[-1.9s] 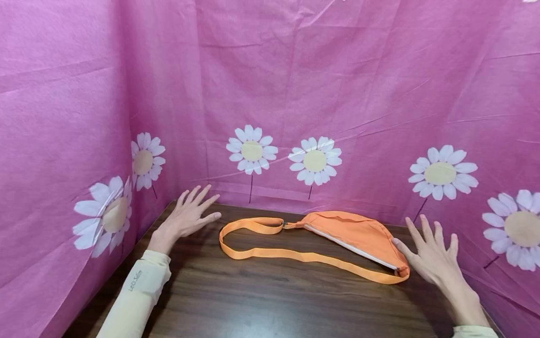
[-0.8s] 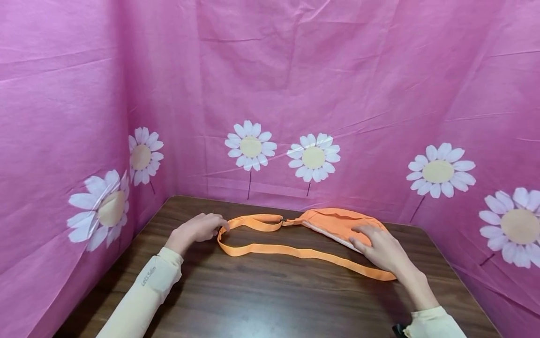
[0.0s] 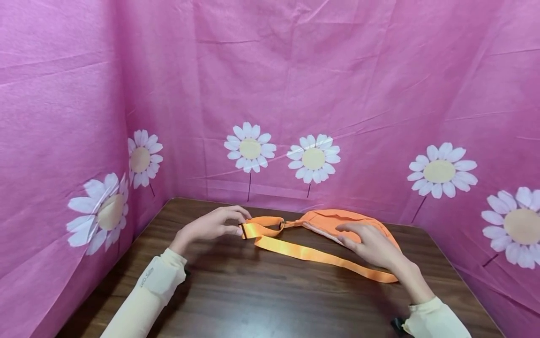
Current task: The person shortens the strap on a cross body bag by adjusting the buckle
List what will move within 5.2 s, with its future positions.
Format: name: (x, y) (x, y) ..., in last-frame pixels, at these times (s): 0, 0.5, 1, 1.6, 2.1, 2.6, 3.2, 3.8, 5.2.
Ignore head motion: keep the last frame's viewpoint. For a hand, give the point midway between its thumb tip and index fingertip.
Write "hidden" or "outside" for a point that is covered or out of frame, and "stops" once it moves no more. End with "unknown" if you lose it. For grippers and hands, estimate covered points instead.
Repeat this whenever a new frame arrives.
orange cross body bag with strap: (343, 221) (364, 226) (363, 238) (369, 240) stops
left hand: (248, 235) (272, 211) (291, 212) (299, 214) (301, 216) (302, 217) (304, 219) (303, 221) (307, 223)
right hand: (343, 236) (318, 227) (302, 221) (314, 221) (318, 218) (317, 216) (318, 223) stops

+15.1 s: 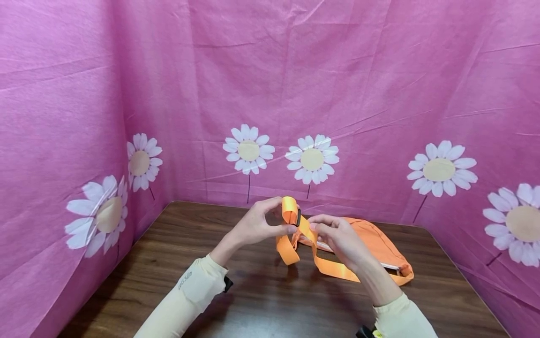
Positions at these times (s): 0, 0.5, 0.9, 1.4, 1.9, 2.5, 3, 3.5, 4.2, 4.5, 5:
orange cross body bag with strap: (371, 240) (372, 241) (369, 239) (371, 240) (376, 237) (348, 244) (345, 244) (372, 241) (374, 237) stops
left hand: (302, 223) (304, 233) (304, 235) (304, 234) (300, 231) (291, 231) (293, 233) (310, 231) (307, 226) (307, 225) (308, 230)
right hand: (314, 226) (313, 226) (309, 231) (318, 229) (330, 221) (343, 214) (338, 217) (315, 231) (322, 226) stops

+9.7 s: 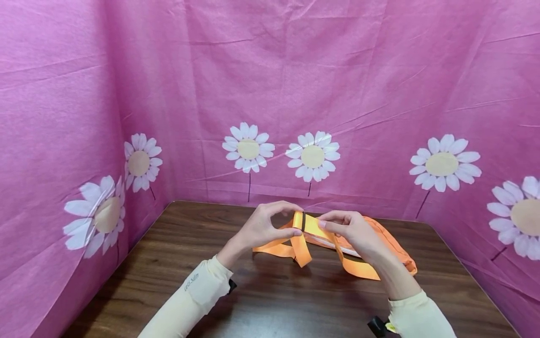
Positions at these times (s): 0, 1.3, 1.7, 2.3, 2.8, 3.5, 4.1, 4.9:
orange cross body bag with strap: (380, 233) (377, 238) (382, 232) (378, 232) (376, 238) (373, 237) (346, 249) (350, 239)
right hand: (324, 225) (317, 226) (328, 227) (323, 224) (317, 223) (321, 224) (328, 218) (351, 208)

